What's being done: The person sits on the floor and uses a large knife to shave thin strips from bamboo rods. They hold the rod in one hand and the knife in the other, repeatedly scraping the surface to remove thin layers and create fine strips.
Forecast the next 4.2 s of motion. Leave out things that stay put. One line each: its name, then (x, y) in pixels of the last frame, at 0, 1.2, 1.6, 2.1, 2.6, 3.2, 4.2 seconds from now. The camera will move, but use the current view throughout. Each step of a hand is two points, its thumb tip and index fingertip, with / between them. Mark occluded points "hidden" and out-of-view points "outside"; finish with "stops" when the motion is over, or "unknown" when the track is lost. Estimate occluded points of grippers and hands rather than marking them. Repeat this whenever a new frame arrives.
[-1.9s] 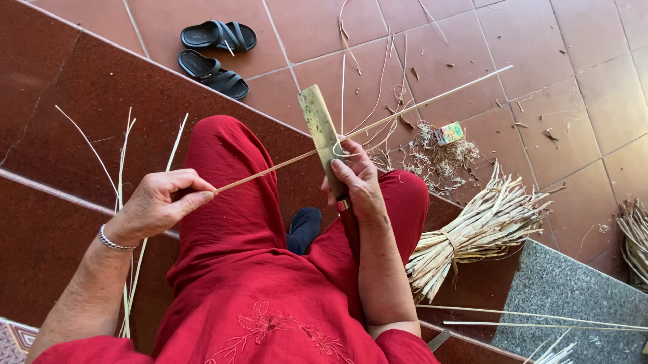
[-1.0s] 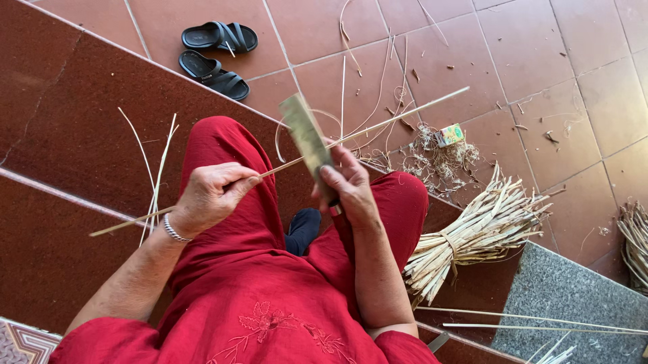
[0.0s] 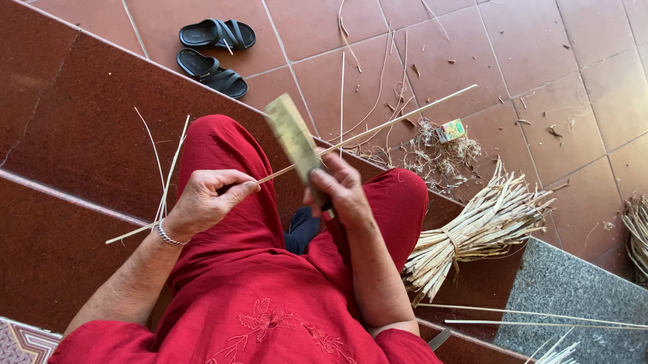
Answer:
large cleaver knife: (313, 176) (283, 197) (284, 197) (299, 186) (397, 154) (297, 195) (302, 191)
long thin bamboo strip: (294, 166) (274, 171) (263, 159) (279, 172) (258, 175) (286, 182) (275, 191)
left hand: (253, 189)/(257, 186) (259, 181)/(267, 180) (262, 169)/(270, 160) (271, 183)/(280, 178) (260, 177)/(268, 171) (277, 188)/(287, 183) (273, 194)/(277, 194)
right hand: (316, 171)/(309, 152) (283, 194)/(276, 164) (289, 201)/(297, 153) (298, 190)/(299, 154) (399, 149)/(419, 118) (301, 192)/(295, 172) (308, 187)/(308, 172)

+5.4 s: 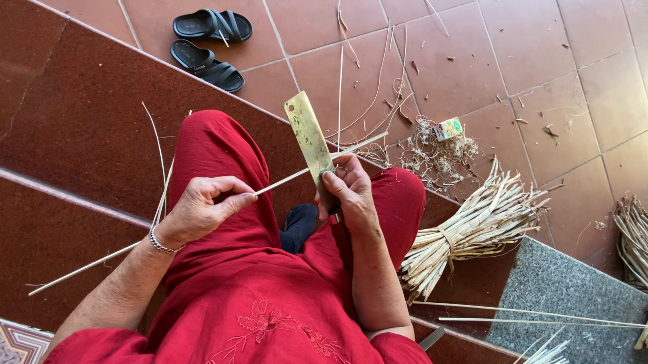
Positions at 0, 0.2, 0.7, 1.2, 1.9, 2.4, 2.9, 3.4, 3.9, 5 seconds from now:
large cleaver knife: (323, 174) (328, 171) (346, 165) (382, 156) (322, 161) (348, 157) (348, 161) (292, 180) (309, 173) (326, 166)
long thin bamboo strip: (215, 210) (207, 213) (181, 215) (185, 124) (272, 119) (338, 132) (358, 121) (376, 121) (360, 136) (328, 152)
left hand: (251, 201)/(255, 198) (243, 203)/(247, 202) (233, 200)/(238, 198) (187, 125)/(177, 127) (247, 115)/(249, 111) (245, 138)/(233, 113) (265, 170)/(272, 166) (274, 176)/(285, 170) (254, 187)/(265, 181) (222, 199)/(236, 193)
right hand: (327, 174)/(328, 164) (336, 169)/(339, 161) (351, 161)/(351, 154) (391, 147)/(383, 125) (328, 159)/(322, 127) (353, 151)/(341, 124) (350, 151)/(346, 124) (298, 178)/(294, 161) (312, 170)/(306, 154) (329, 161)/(325, 152)

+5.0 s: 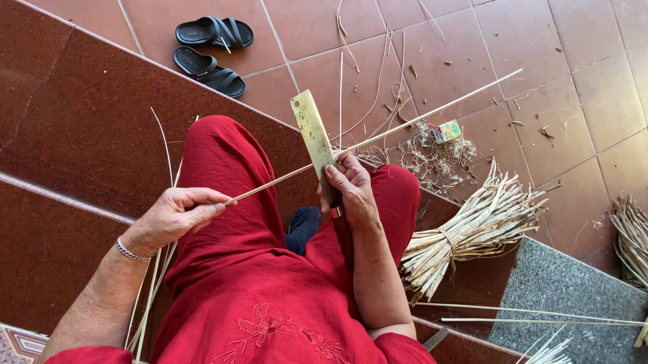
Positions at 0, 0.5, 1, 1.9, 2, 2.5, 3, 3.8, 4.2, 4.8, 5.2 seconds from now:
large cleaver knife: (326, 172) (335, 166) (292, 176) (322, 159) (321, 158) (339, 162) (308, 181) (346, 170) (294, 195) (327, 180) (297, 195)
long thin bamboo strip: (328, 159) (310, 162) (280, 165) (252, 173) (248, 174) (222, 188) (214, 205) (191, 224) (208, 216) (220, 218) (204, 215)
left hand: (224, 207)/(238, 201) (195, 206)/(207, 199) (276, 169)/(282, 165) (254, 177)/(258, 175) (252, 177)/(256, 175) (227, 192)/(232, 189) (263, 190)/(267, 185) (253, 204)/(258, 197) (271, 195)/(273, 188) (267, 204)/(270, 197) (256, 189)/(258, 181)
right hand: (329, 168)/(325, 158) (339, 162)/(335, 151) (294, 172)/(288, 159) (325, 153)/(320, 151) (323, 152)/(319, 150) (341, 157)/(337, 153) (311, 176)/(306, 171) (349, 165)/(343, 164) (297, 190)/(292, 176) (331, 175)/(324, 170) (299, 193)/(310, 158)

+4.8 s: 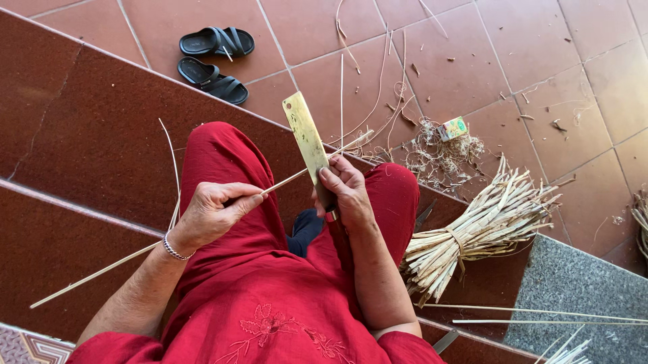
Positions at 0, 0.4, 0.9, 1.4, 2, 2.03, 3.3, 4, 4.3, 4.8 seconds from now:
large cleaver knife: (320, 174) (291, 190) (298, 184) (344, 164) (342, 170) (330, 172) (304, 181) (293, 190) (306, 176) (321, 168)
long thin bamboo strip: (211, 215) (195, 213) (199, 217) (187, 222) (180, 218) (180, 218) (216, 220) (217, 225) (205, 224) (196, 224)
left hand: (260, 201)/(263, 193) (247, 185)/(250, 177) (252, 190)/(257, 183) (250, 195)/(254, 188) (242, 183)/(245, 177) (243, 183)/(247, 177) (263, 185)/(270, 181) (265, 184)/(273, 189) stops
right hand: (324, 168)/(318, 164) (292, 188)/(304, 152) (300, 185)/(311, 144) (347, 163)/(357, 134) (347, 166)/(364, 132) (338, 170)/(357, 133) (306, 179)/(311, 146) (297, 188)/(294, 160) (309, 174)/(302, 164) (325, 163)/(317, 157)

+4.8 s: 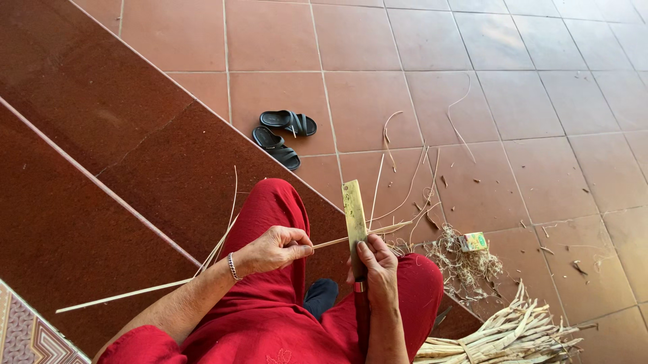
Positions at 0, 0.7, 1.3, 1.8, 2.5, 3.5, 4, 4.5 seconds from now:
large cleaver knife: (358, 249) (365, 246) (354, 254) (323, 252) (381, 244) (369, 286) (361, 294) (360, 303)
long thin bamboo strip: (239, 267) (219, 267) (190, 262) (184, 260) (170, 233) (242, 219) (270, 226) (267, 213)
left hand: (313, 250)/(313, 256) (302, 249)/(304, 255) (286, 242)/(289, 246) (299, 240)/(301, 237) (288, 224)/(288, 226) (307, 245)/(307, 240) (336, 264)/(339, 261) (336, 274)/(335, 268)
right hand: (363, 245)/(357, 238) (369, 240)/(362, 238) (362, 247)/(360, 230) (326, 247)/(324, 236) (391, 230)/(382, 212) (391, 287)/(365, 250) (382, 298)/(354, 261) (382, 316)/(351, 271)

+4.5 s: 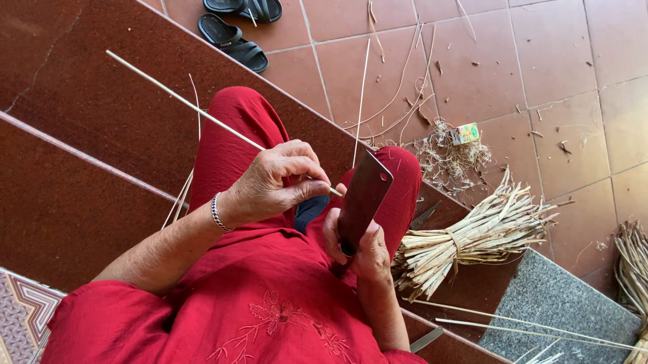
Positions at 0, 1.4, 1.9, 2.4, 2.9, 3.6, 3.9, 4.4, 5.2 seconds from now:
large cleaver knife: (355, 218) (352, 226) (350, 225) (347, 216) (354, 220) (353, 209) (344, 212) (346, 211) (334, 221)
long thin bamboo strip: (229, 128) (233, 129) (228, 134) (204, 124) (173, 133) (193, 166) (202, 167) (189, 176) (192, 185)
left hand: (326, 191)/(324, 185) (326, 205)/(319, 198) (323, 205)/(317, 200) (328, 200)/(318, 193) (313, 200)/(302, 196) (330, 207)/(317, 204) (312, 200)/(301, 200) (312, 207)/(287, 208) (303, 215)/(299, 216)
right hand: (381, 230)/(342, 184) (375, 232)/(334, 198) (374, 229)/(330, 196) (373, 211)/(330, 184) (378, 210)/(324, 188) (383, 203)/(324, 187) (366, 209)/(315, 186) (364, 211)/(315, 194) (358, 234)/(307, 199)

